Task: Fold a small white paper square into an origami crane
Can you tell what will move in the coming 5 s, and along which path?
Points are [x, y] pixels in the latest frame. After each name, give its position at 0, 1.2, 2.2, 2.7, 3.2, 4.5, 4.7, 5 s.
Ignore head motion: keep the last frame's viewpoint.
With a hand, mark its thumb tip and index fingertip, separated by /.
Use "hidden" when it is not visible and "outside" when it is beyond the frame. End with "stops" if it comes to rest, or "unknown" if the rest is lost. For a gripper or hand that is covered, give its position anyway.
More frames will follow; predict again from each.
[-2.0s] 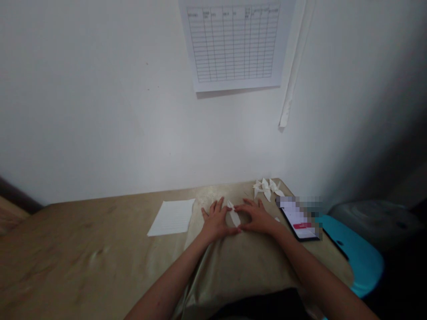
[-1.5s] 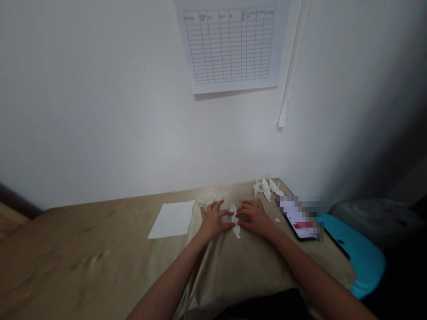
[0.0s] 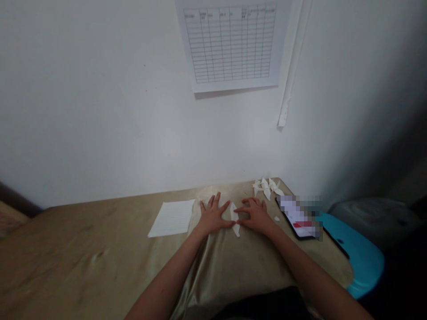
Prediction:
left hand: [235, 225]/[230, 202] [235, 225]/[234, 211] [236, 225]/[231, 202] [234, 225]/[232, 205] [232, 223]/[234, 211] [232, 222]/[233, 216] stops
right hand: [237, 223]/[235, 213] [238, 221]/[236, 211] [237, 221]/[233, 203] [238, 221]/[235, 202] [241, 215]/[235, 213] [240, 217]/[236, 217] stops

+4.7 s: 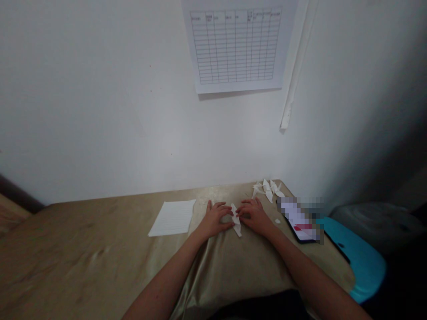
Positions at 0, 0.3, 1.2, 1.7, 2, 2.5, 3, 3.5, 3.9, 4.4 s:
left hand: [233, 225]/[234, 217] [233, 221]/[234, 219] [233, 215]/[233, 216] [233, 218]/[233, 218] [233, 217]/[232, 217] [233, 217]/[232, 217] [232, 215]/[229, 208] [234, 216]/[235, 213] [233, 217]/[232, 208] [234, 217]/[230, 204]
right hand: [241, 217]/[237, 218] [241, 218]/[237, 218] [240, 213]/[237, 214] [240, 214]/[238, 215] [240, 214]/[237, 216] [238, 213]/[238, 216] [238, 214]/[238, 211] [238, 212]/[237, 213] [239, 213]/[238, 214] [237, 214]/[232, 207]

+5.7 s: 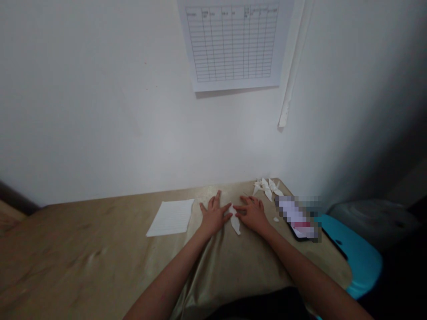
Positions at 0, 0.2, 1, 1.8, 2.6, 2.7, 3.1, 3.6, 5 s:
partly folded white origami paper: [234, 220] [234, 218] [235, 217] [232, 211] [233, 212] [233, 213] [234, 221] [234, 221] [231, 214]
left hand: [231, 214]/[231, 205] [230, 214]/[230, 203] [230, 217]/[228, 208] [228, 213]/[229, 205] [228, 212]/[228, 210] [229, 213]/[229, 210] [232, 218]/[230, 208] [232, 218]/[229, 212] [228, 219]/[229, 218]
right hand: [236, 214]/[234, 208] [237, 214]/[233, 206] [236, 213]/[233, 211] [239, 211]/[238, 209] [237, 212]/[235, 215] [237, 213]/[235, 216] [236, 214]/[235, 214] [236, 215]/[234, 214] [238, 221]/[234, 220]

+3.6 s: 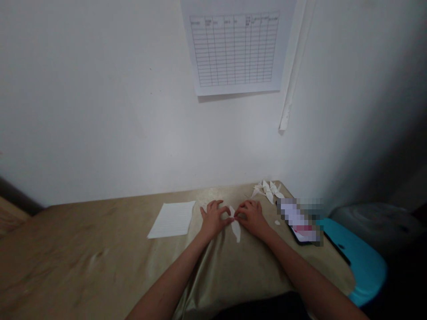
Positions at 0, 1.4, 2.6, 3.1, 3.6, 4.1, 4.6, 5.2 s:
partly folded white origami paper: [235, 223] [232, 216] stops
left hand: [233, 220]/[230, 214] [229, 222]/[230, 221] [230, 220]/[229, 219] [230, 218]/[229, 218] [230, 218]/[229, 215] [231, 219]/[233, 214] [231, 219]/[232, 209] [231, 218]/[231, 204]
right hand: [237, 218]/[235, 217] [239, 223]/[235, 222] [236, 216]/[235, 218] [235, 215]/[236, 219] [236, 216]/[237, 216] [235, 215]/[235, 217] [235, 216]/[235, 212] [235, 217]/[234, 206]

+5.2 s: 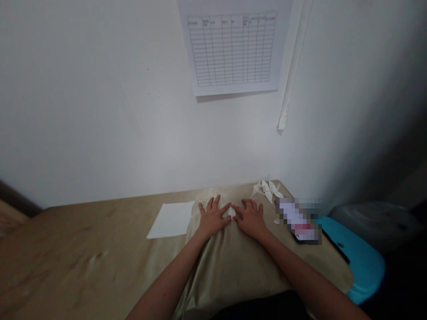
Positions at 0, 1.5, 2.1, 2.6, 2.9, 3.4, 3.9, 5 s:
left hand: [231, 218]/[230, 204] [230, 219]/[228, 203] [230, 219]/[227, 202] [230, 220]/[229, 208] [230, 218]/[230, 207] [229, 214]/[230, 212] stops
right hand: [234, 217]/[233, 206] [236, 217]/[233, 206] [237, 217]/[233, 209] [235, 216]/[234, 210] [236, 214]/[236, 211] [240, 208]/[240, 202] [237, 211]/[235, 209] [234, 213]/[235, 210]

